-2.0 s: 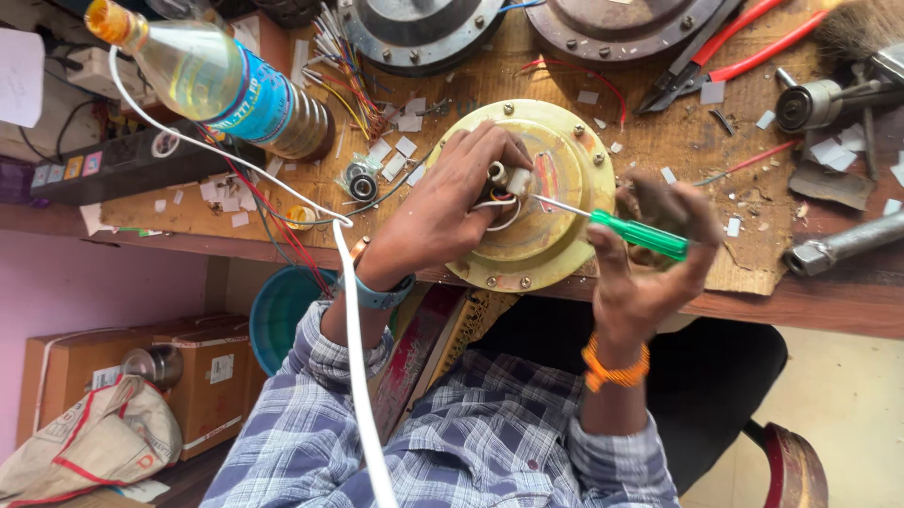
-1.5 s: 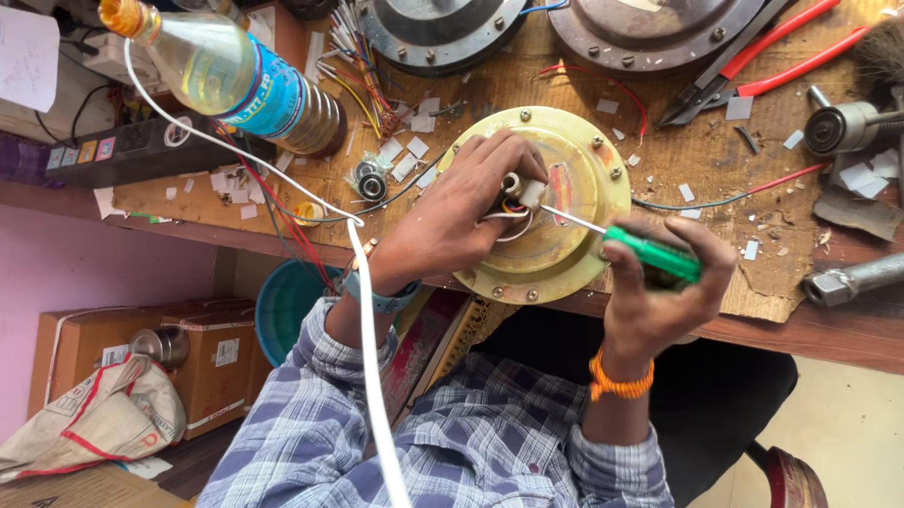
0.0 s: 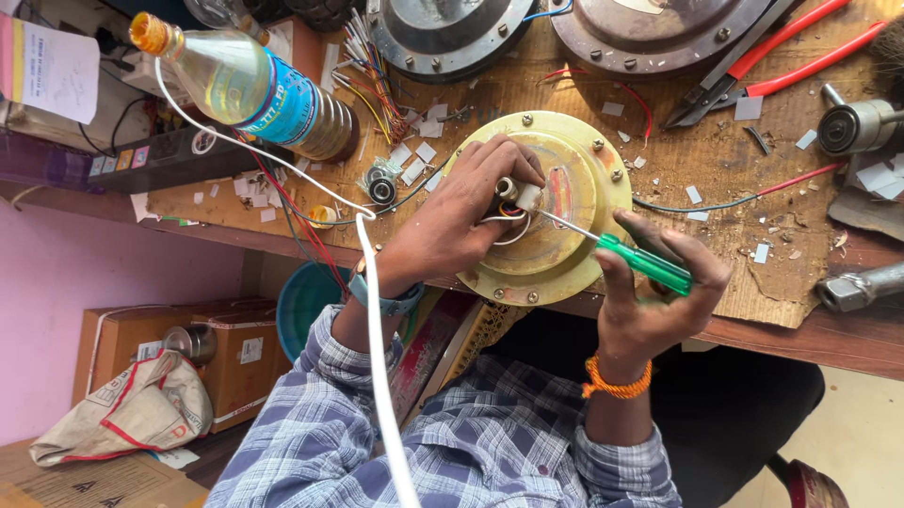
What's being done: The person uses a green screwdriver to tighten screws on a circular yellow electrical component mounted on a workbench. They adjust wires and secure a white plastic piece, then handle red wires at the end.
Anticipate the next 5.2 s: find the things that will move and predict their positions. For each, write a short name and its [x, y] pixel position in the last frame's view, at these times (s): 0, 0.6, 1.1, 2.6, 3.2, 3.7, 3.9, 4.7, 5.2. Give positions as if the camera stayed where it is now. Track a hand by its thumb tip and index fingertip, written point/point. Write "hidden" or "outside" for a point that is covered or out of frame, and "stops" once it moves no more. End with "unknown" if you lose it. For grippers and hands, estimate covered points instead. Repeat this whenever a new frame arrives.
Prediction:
green screwdriver: [631, 258] [626, 267] [629, 266] [600, 283] [638, 262] [652, 243] [656, 241] [825, 166] [825, 166]
round yellow fan motor: [535, 207] [537, 207] [538, 208] [536, 211] [531, 214] [534, 205] [536, 207] [539, 203] [511, 201]
left hand: [523, 228]/[531, 184] [523, 228]/[532, 188] [522, 231]/[537, 189] [526, 236]/[545, 197] [528, 232]/[546, 194] [533, 224]/[552, 185] [529, 226]/[555, 190] [527, 234]/[522, 140] [549, 279]/[559, 243]
right hand: [603, 254]/[674, 237] [597, 253]/[665, 250] [594, 261]/[678, 252] [579, 276]/[625, 281] [609, 241]/[696, 231] [616, 226]/[711, 211] [621, 239]/[708, 214] [775, 220]/[825, 190] [754, 203]/[755, 191]

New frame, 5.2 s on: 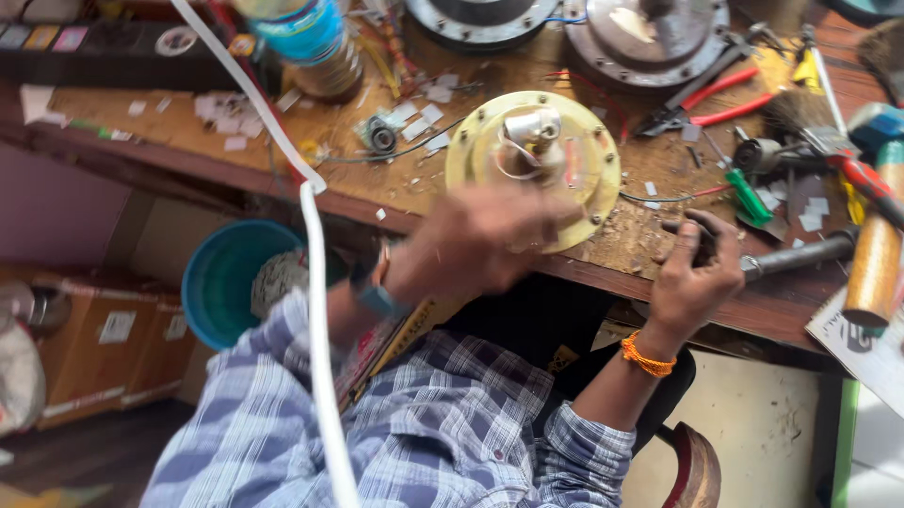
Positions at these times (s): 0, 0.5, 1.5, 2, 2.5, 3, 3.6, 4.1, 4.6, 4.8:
long red test wires: hidden hidden [344, 238] [317, 287] [447, 377] [380, 422] [480, 403] [399, 403] [674, 461] [656, 504]
left hand: [568, 242]/[587, 209] [527, 228]/[527, 207] [327, 267]/[331, 261] [323, 326]/[323, 339] [385, 333]/[415, 313] [371, 363]/[358, 361] [407, 397]/[446, 344] [432, 323]/[470, 355] [631, 461]/[627, 455] [619, 471]/[613, 463]
right hand: [690, 222]/[692, 213] [700, 239]/[695, 230] [721, 256]/[702, 245] [441, 351]/[438, 309] [511, 341]/[485, 368] [518, 392]/[500, 379] [600, 462]/[580, 452] [640, 420]/[630, 397] [723, 469]/[681, 379] [879, 475]/[806, 436]

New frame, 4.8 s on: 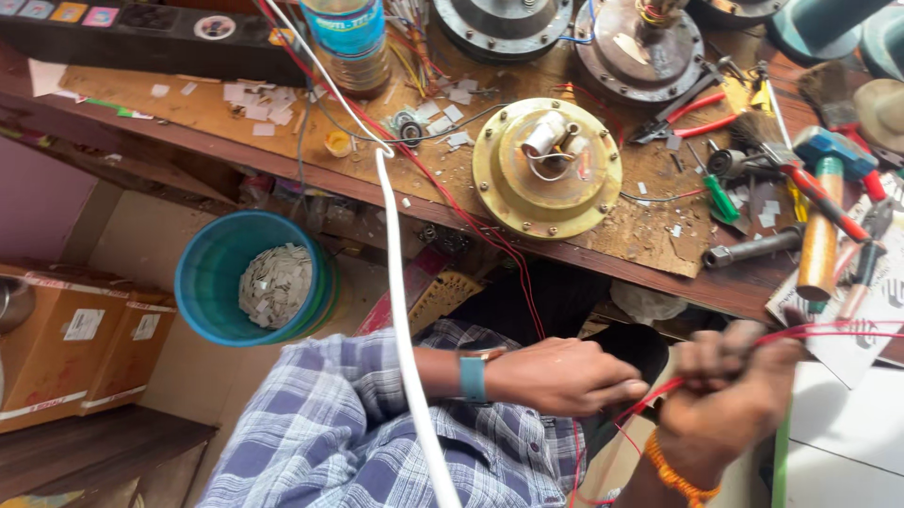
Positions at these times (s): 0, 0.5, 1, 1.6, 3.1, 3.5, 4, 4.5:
round yellow fan motor: [547, 168] [542, 166] [526, 163] stops
long red test wires: [671, 387] [671, 438] [545, 389] [551, 271] [567, 325] [578, 325] [575, 329] [568, 336]
left hand: [626, 389]/[616, 391] [553, 182]/[551, 158] [514, 154]/[522, 141] [499, 203]/[511, 204] [565, 268]/[582, 267] [572, 265]/[589, 271] [573, 279]/[588, 285] [570, 291]/[580, 298]
right hand: [814, 345]/[765, 333] [859, 438]/[816, 434] [809, 419]/[788, 417] [557, 292]/[539, 322] [571, 305]/[560, 314] [592, 294]/[578, 297] [583, 299]/[569, 290] [568, 297]/[566, 283]

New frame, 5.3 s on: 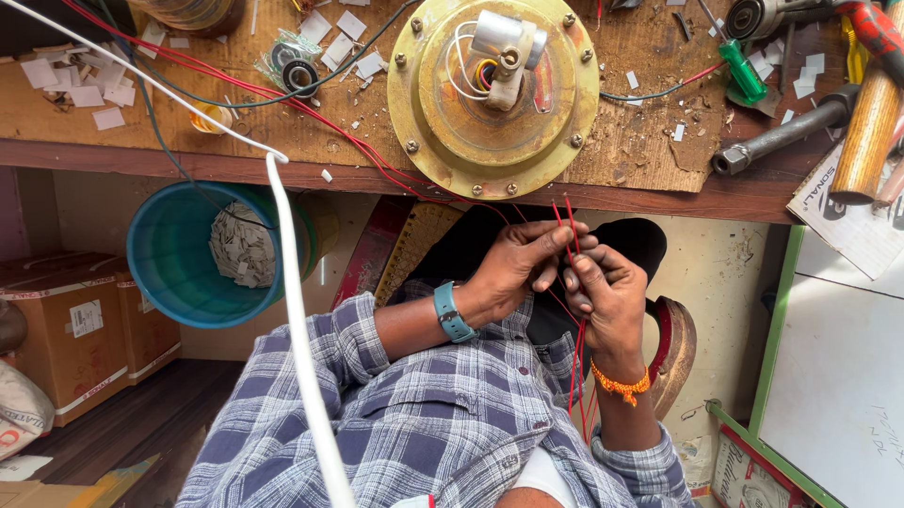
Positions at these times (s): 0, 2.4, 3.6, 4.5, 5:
long red test wires: [578, 289] [521, 229] [510, 359] stops
right hand: [580, 256]/[574, 264] [691, 238]/[690, 246] [670, 212]/[669, 208] [743, 244]/[755, 249] [736, 247]/[745, 254]

